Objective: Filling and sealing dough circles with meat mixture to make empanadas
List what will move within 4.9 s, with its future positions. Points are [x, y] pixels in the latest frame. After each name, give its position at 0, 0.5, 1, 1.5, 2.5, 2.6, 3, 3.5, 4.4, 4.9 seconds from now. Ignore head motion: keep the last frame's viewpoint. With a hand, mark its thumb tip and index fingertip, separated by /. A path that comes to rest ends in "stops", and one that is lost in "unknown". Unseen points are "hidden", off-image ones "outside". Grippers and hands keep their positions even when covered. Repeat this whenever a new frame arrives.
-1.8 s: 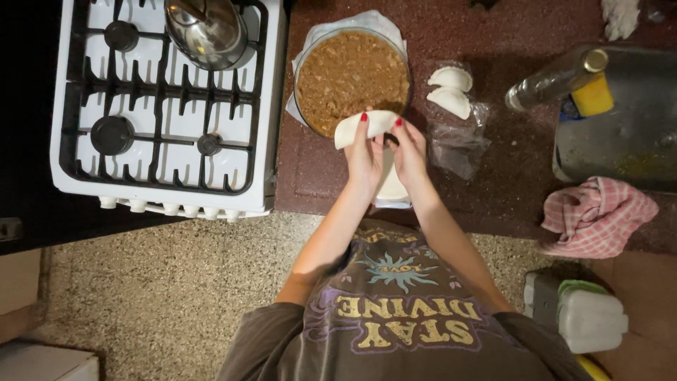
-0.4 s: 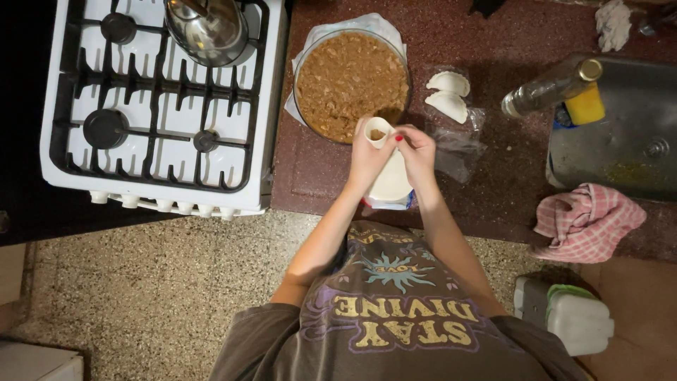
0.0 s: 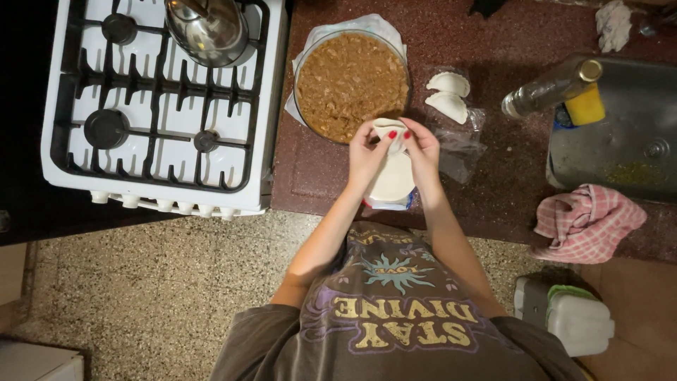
left hand: [394, 132]/[384, 120] [391, 131]/[388, 125] [393, 133]/[389, 125] [393, 145]/[379, 121] [383, 133]/[347, 102] [393, 138]/[344, 103] [395, 135]/[351, 99] [387, 121]/[375, 116] [382, 125]/[378, 123] [391, 152]/[352, 116]
right hand: [401, 130]/[401, 122] [394, 131]/[398, 126] [397, 130]/[399, 122] [398, 129]/[397, 123] [393, 132]/[397, 123] [397, 131]/[402, 122] [405, 128]/[408, 121] [404, 124]/[406, 120] [410, 140]/[408, 137] [398, 143]/[405, 130]

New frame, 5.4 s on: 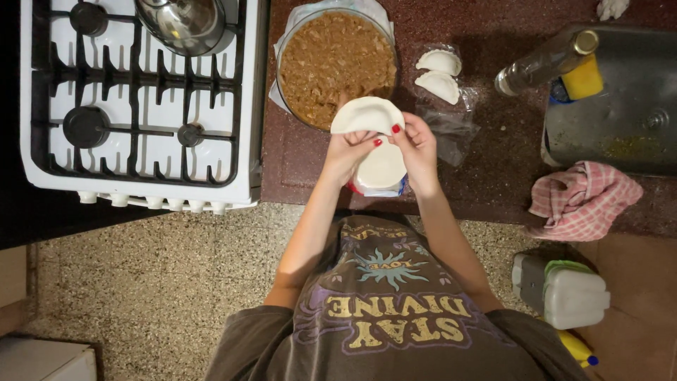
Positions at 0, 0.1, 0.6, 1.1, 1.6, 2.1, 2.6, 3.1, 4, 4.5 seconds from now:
white dough empanada: [367, 115] [365, 118] [366, 117] [367, 117] [366, 114] [368, 119] [372, 118] [374, 120] [384, 123] [385, 127]
left hand: [382, 140]/[363, 100] [368, 128]/[357, 109] [361, 125]/[359, 113] [375, 131]/[354, 111] [380, 138]/[356, 108] [382, 145]/[364, 115] [389, 149]/[361, 113] [392, 149]/[363, 112] [401, 150]/[375, 112] [397, 150]/[371, 106]
right hand: [395, 125]/[398, 113] [395, 127]/[405, 108] [396, 144]/[393, 143] [387, 145]/[411, 115] [381, 142]/[405, 115] [394, 142]/[393, 144] [398, 143]/[403, 127] [399, 144]/[418, 118] [403, 143]/[424, 120] [419, 140]/[429, 132]

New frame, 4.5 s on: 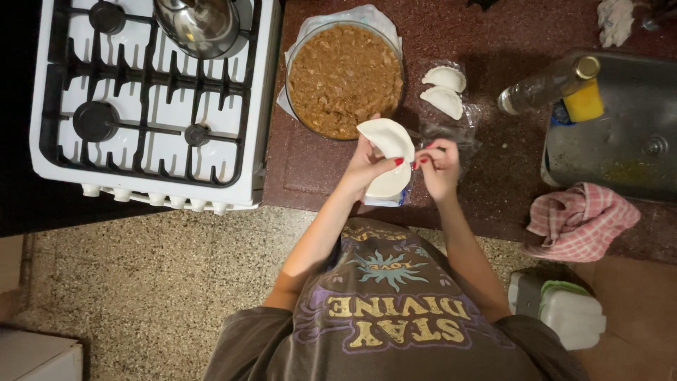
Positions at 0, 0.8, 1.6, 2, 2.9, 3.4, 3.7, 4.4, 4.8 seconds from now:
left hand: [400, 162]/[377, 118] [399, 160]/[374, 110] [394, 164]/[377, 128] [396, 164]/[373, 122] [388, 149]/[381, 125] [397, 155]/[385, 120] [400, 154]/[381, 117] [394, 160]/[383, 123] [387, 164]/[381, 134]
right hand: [422, 154]/[433, 146] [415, 152]/[416, 149] [404, 159]/[407, 157] [401, 152]/[426, 139] [402, 157]/[410, 145] [410, 145]/[424, 138] [411, 142]/[429, 139] [406, 148]/[412, 144] [402, 151]/[428, 143]

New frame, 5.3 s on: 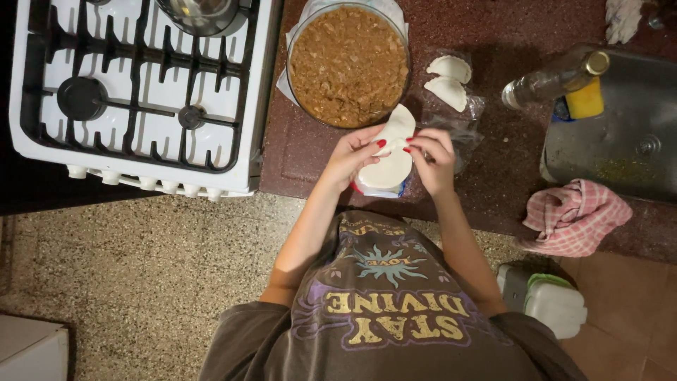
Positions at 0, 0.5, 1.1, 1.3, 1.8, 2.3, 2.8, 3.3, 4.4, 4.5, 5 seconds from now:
white dough empanada: [396, 129] [398, 129] [387, 125] [375, 121] [378, 124] [381, 122] [385, 120] [388, 126] [394, 128] [394, 128] [385, 130]
left hand: [385, 144]/[384, 127] [394, 155]/[390, 122] [370, 138]/[377, 107] [380, 129]/[364, 108] [382, 128]/[363, 109] [398, 132]/[368, 108] [389, 130]/[375, 108] [398, 138]/[379, 116] [410, 138]/[390, 113] [411, 139]/[389, 118] [405, 136]/[378, 121]
right hand: [405, 146]/[410, 140] [407, 147]/[435, 120] [395, 140]/[414, 131] [387, 147]/[394, 142] [391, 134]/[391, 133] [400, 131]/[421, 121] [396, 136]/[396, 134] [406, 128]/[427, 134] [420, 128]/[421, 130] [422, 127]/[420, 129] [414, 128]/[437, 130]

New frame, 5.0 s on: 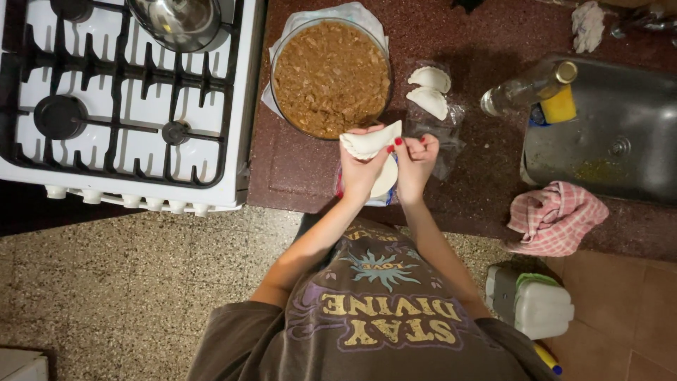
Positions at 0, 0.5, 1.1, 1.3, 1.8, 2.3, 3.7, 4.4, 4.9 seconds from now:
left hand: [391, 147]/[364, 133] [388, 155]/[372, 134] [393, 157]/[370, 130] [394, 158]/[372, 129] [390, 157]/[374, 126] [388, 155]/[371, 121] [381, 147]/[353, 110] [375, 153]/[348, 119] [383, 154]/[342, 111]
right hand: [399, 139]/[421, 140] [399, 150]/[399, 152] [400, 149]/[420, 137] [401, 146]/[423, 144] [405, 156]/[407, 157] [404, 154]/[408, 151] [388, 150]/[405, 146] [391, 146]/[391, 145] [391, 144]/[412, 132]

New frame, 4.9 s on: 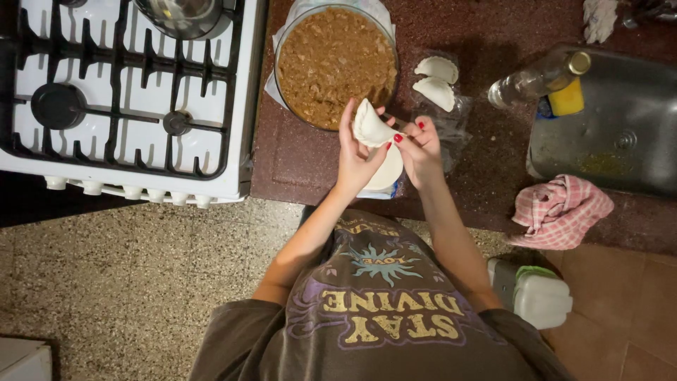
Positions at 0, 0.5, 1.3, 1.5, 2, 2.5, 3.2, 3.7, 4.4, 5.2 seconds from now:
white dough empanada: [371, 126] [363, 122] [370, 127] [369, 127] [396, 136] [427, 137] [431, 132] [477, 169] [469, 130] [436, 116]
left hand: [389, 146]/[349, 101] [384, 140]/[336, 102] [388, 149]/[344, 102] [385, 148]/[344, 103] [396, 149]/[393, 124] [375, 143]/[366, 112] [384, 141]/[385, 113] [349, 143]/[355, 125] [367, 155]/[375, 143] [407, 175]/[414, 162]
right hand: [397, 136]/[419, 123] [406, 139]/[408, 134] [389, 144]/[394, 135] [390, 143]/[393, 137] [423, 114]/[380, 113] [449, 109]/[428, 128] [459, 111]/[431, 128] [495, 159]/[480, 165] [469, 122]/[478, 118] [437, 115]/[440, 107]

